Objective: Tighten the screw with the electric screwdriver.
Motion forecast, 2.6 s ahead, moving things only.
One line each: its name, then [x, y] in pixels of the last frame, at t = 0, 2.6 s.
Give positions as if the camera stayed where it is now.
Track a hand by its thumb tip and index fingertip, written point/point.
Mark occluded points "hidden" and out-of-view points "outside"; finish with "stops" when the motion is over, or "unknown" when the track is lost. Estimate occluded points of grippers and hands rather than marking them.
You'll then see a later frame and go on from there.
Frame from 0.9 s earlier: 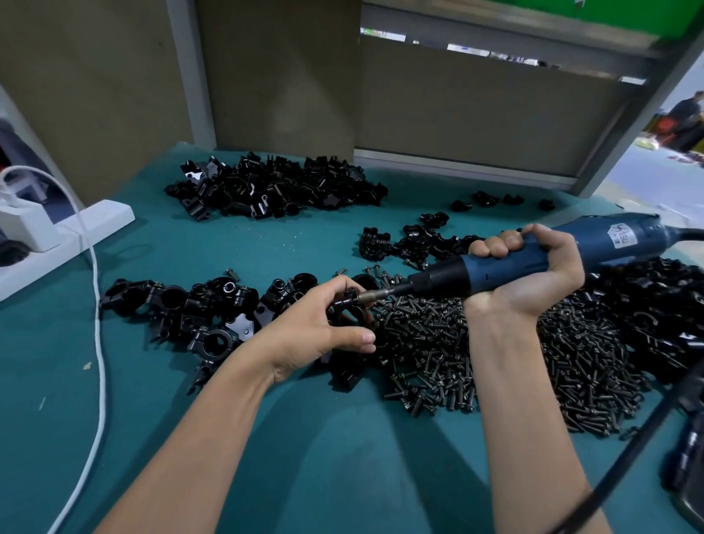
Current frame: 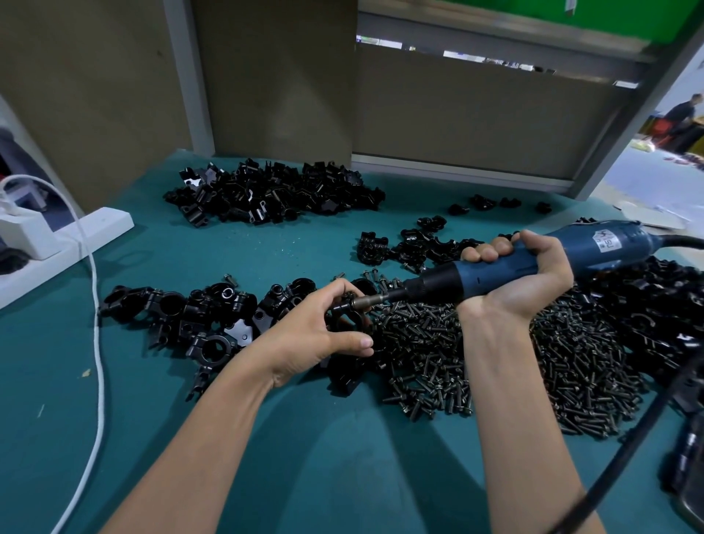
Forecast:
blue electric screwdriver: [526, 262] [551, 271]
left hand: [368, 342]/[363, 312] [373, 336]/[367, 296]
right hand: [517, 232]/[518, 248] [539, 246]/[538, 246]

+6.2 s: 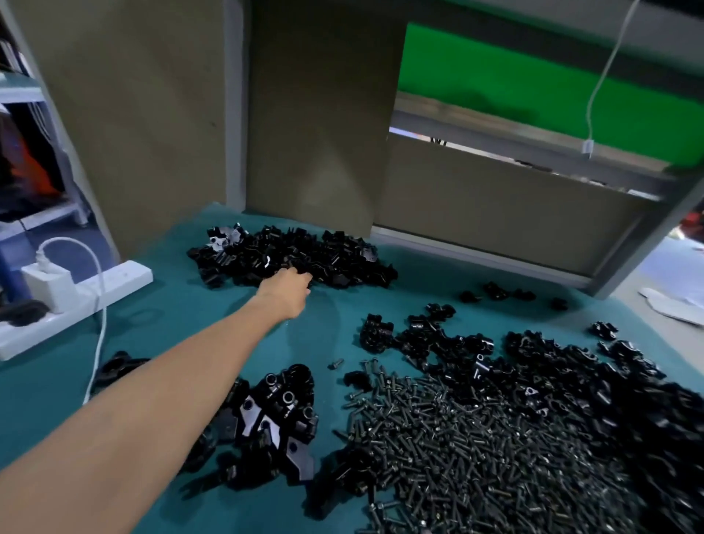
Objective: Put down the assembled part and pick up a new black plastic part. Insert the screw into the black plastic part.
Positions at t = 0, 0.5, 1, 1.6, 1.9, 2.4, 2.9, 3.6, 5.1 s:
black plastic clamp body: [295, 277] [327, 291] [348, 370] [360, 410] [364, 406] [385, 399] [375, 412] [343, 384] [354, 390]
black plastic clamp cap: hidden hidden hidden [513, 377] [482, 362] [402, 388] [389, 405] [356, 370] [366, 385]
small dark metal screw: hidden hidden hidden hidden hidden hidden hidden [404, 407] [364, 370]
left hand: [301, 290]/[303, 276] [340, 283]/[338, 286] [354, 371]/[359, 359] [373, 378]/[379, 389] [376, 407]/[391, 396] [386, 418]/[394, 381] [376, 409]/[384, 383] [340, 372]/[349, 364] [359, 388]/[362, 374]

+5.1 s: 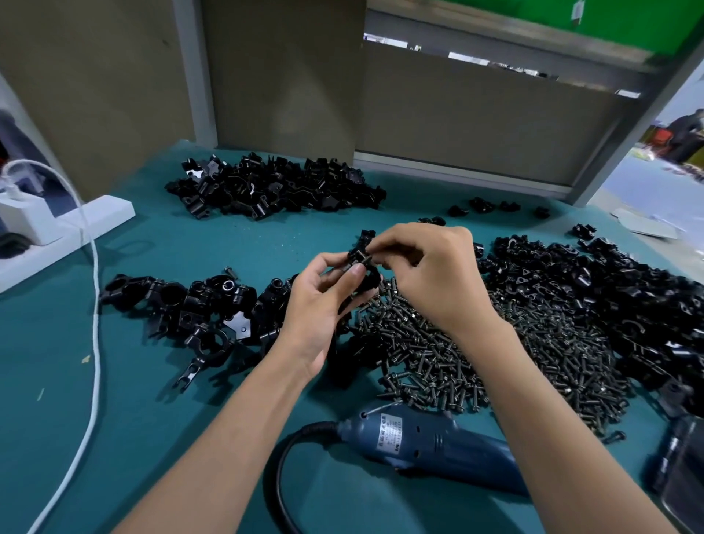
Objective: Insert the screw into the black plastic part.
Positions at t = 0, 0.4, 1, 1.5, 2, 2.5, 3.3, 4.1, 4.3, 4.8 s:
black plastic clamp body: [356, 275] [357, 278] [344, 274] [331, 270] stops
black plastic clamp cap: [367, 269] [369, 271] [354, 263] [341, 261] stops
small dark metal screw: [364, 254] [356, 253] [342, 251] [330, 248] [332, 250] stops
left hand: [361, 269]/[362, 263] [357, 264]/[359, 258] [342, 256]/[350, 257] [357, 276]/[343, 251] [359, 277]/[346, 254] stops
right hand: [392, 251]/[375, 246] [402, 245]/[379, 230] [408, 297]/[404, 301] [393, 317]/[382, 301] [405, 290]/[398, 288] [456, 270]/[429, 270] [419, 272]/[413, 265] [441, 279]/[425, 274] [441, 279]/[425, 275] [427, 280]/[421, 277]

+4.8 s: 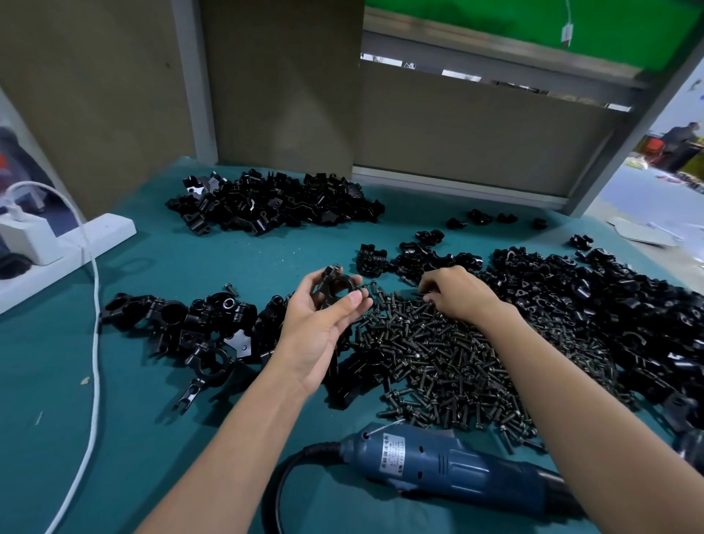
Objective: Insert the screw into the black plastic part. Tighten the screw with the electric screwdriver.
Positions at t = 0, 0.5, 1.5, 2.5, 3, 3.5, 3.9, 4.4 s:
blue electric screwdriver: [455, 470] [455, 470] [455, 470] [455, 470] [518, 376] [572, 295] [546, 237] [511, 211]
black plastic clamp body: [333, 288] [333, 288] [349, 294] [344, 291] [339, 294] [345, 303] [350, 306] [343, 301]
black plastic clamp cap: [344, 280] [344, 280] [359, 286] [355, 284] [350, 288] [356, 296] [362, 300] [355, 296]
small dark metal screw: [333, 270] [334, 270] [349, 274] [345, 273] [337, 277] [343, 286] [356, 289] [341, 283]
small dark metal screw: [424, 295] [395, 269] [369, 289] [373, 298] hidden hidden hidden hidden
left hand: [358, 297]/[349, 273] [361, 296]/[347, 273] [373, 308]/[364, 277] [364, 291]/[360, 276] [375, 302]/[359, 277] [379, 321]/[367, 288] [386, 327]/[377, 287] [374, 318]/[368, 276]
right hand: [427, 293]/[421, 290] [401, 270]/[399, 266] [375, 285]/[367, 274] [403, 425]/[411, 376] unknown

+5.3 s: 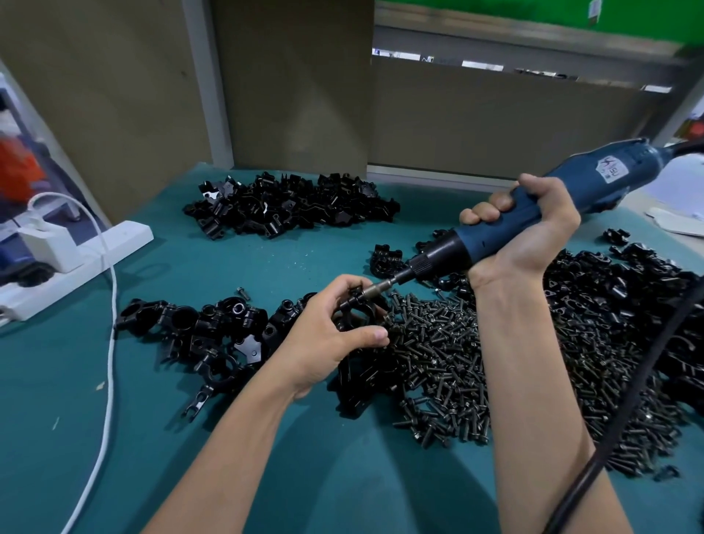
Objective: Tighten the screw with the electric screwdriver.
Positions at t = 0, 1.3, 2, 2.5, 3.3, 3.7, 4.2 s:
blue electric screwdriver: [524, 214] [518, 216] [577, 200] [552, 197] [546, 202] [542, 208] [537, 212]
black plastic clamp body: [356, 314] [358, 314] [341, 297] [346, 296] [351, 300] [350, 297] [346, 294]
black plastic clamp cap: [368, 308] [370, 310] [353, 290] [358, 290] [363, 293] [362, 291] [358, 288]
small dark metal screw: [355, 297] [355, 299] [336, 277] [346, 278] [352, 282] [351, 279] [346, 275]
left hand: [393, 335]/[381, 293] [389, 337]/[379, 298] [367, 318]/[360, 283] [375, 323]/[368, 282] [383, 329]/[375, 285] [383, 325]/[374, 283] [380, 319]/[370, 278]
right hand: [513, 179]/[516, 199] [505, 182]/[511, 202] [577, 170]/[570, 145] [548, 172]/[538, 163] [535, 177]/[530, 172] [532, 183]/[525, 179] [531, 193]/[522, 188]

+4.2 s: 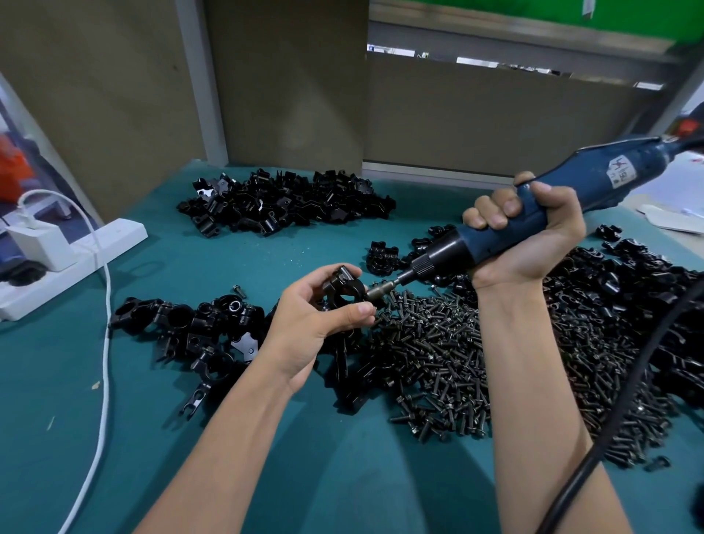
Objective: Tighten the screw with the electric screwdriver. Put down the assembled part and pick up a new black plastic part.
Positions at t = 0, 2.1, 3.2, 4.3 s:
blue electric screwdriver: [532, 208] hidden hidden [432, 507]
black plastic clamp body: [342, 291] [313, 282] stops
black plastic clamp cap: [354, 285] hidden [300, 279] [300, 279]

